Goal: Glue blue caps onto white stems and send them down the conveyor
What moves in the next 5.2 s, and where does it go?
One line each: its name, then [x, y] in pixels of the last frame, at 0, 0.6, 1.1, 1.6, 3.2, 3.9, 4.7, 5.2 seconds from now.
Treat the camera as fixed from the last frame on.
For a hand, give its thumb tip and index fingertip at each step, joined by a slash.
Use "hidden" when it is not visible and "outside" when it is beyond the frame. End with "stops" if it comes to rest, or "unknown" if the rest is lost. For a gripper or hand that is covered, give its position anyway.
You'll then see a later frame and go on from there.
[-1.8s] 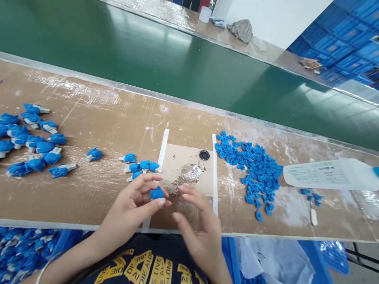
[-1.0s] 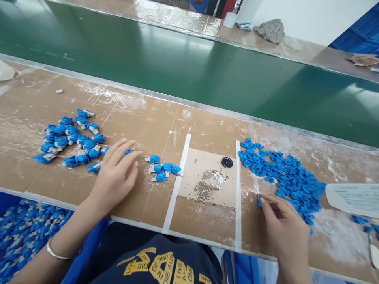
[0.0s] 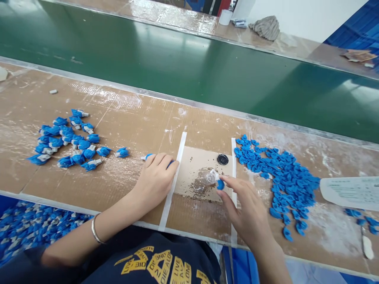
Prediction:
blue-headed white stem: hidden [192, 188] [195, 195] [189, 188] [97, 141] stops
blue-headed white stem: [163, 165] [163, 165] [163, 165] [163, 165] hidden [188, 188] [193, 191] [126, 158]
small blue cap: [220, 185] [214, 189] [206, 193] hidden hidden hidden hidden hidden
small blue cap: hidden hidden hidden hidden [254, 208] [206, 189] hidden hidden
left hand: [175, 170]/[178, 168] [191, 188]/[190, 173] [195, 196]/[194, 181] [195, 192]/[190, 178] [166, 168]/[165, 167] [189, 189]/[188, 176] [200, 199]/[200, 181] [132, 162]/[134, 155]
right hand: [222, 192]/[221, 178] [218, 194]/[221, 181] [208, 201]/[215, 186] [194, 200]/[193, 186] [253, 208]/[261, 201] [209, 193]/[213, 182] [195, 206]/[195, 193] [265, 203]/[264, 196]

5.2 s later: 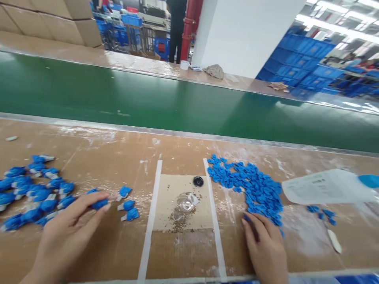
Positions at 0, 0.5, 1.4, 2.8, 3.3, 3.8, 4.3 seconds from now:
blue-headed white stem: [99, 204] [97, 203] [92, 202] stops
blue-headed white stem: [124, 192] [124, 192] [133, 209] [178, 236] [162, 234] [97, 194] [109, 187]
small blue cap: [248, 219] [238, 228] [231, 224] [190, 234] hidden hidden hidden
left hand: [107, 206]/[109, 198] [112, 195]/[117, 188] [133, 216]/[134, 205] [178, 238]/[180, 217] [169, 236]/[169, 216] [108, 194]/[108, 187] [121, 210]/[130, 198]
right hand: [246, 222]/[245, 214] [238, 221]/[238, 219] [229, 227]/[232, 218] [193, 242]/[198, 223] [197, 234]/[199, 213] [233, 190]/[230, 187] [232, 198]/[229, 196]

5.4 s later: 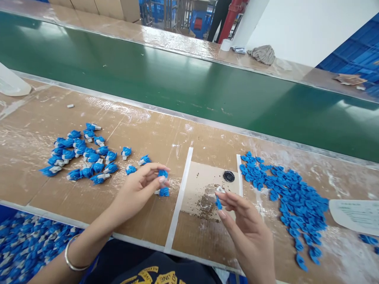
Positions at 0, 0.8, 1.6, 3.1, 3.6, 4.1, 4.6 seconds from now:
blue-headed white stem: [163, 175] [201, 211] [154, 174] [141, 169] stops
blue-headed white stem: [163, 192] [163, 192] [163, 192] [173, 193] [183, 202] [210, 230] [208, 235]
small blue cap: [219, 203] [209, 211] hidden hidden hidden hidden hidden
small blue cap: hidden hidden [258, 184] [232, 202] [214, 201] [223, 226] [229, 228]
left hand: [165, 178]/[167, 172] [199, 208]/[200, 196] [164, 176]/[160, 171] [176, 197]/[177, 190] [187, 204]/[188, 198] [214, 225]/[220, 220] [212, 229]/[218, 226]
right hand: [221, 210]/[225, 195] [211, 220]/[219, 204] [261, 186]/[258, 183] [234, 207]/[244, 188] [217, 206]/[224, 185] [230, 235]/[228, 205] [233, 238]/[236, 210]

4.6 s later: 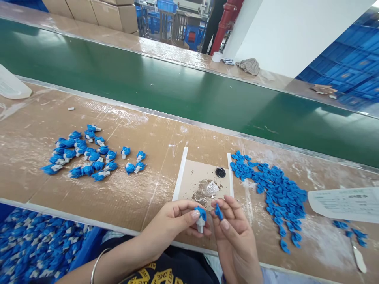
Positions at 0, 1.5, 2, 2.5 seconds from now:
white glue bottle with blue nozzle: [346, 204] hidden hidden [258, 178]
bunch of blue-headed white stems: [82, 155] [82, 155] [64, 161] [51, 165]
left hand: [204, 211]/[210, 211] [148, 166]/[153, 158] [110, 166]/[113, 157] [56, 203]/[64, 193]

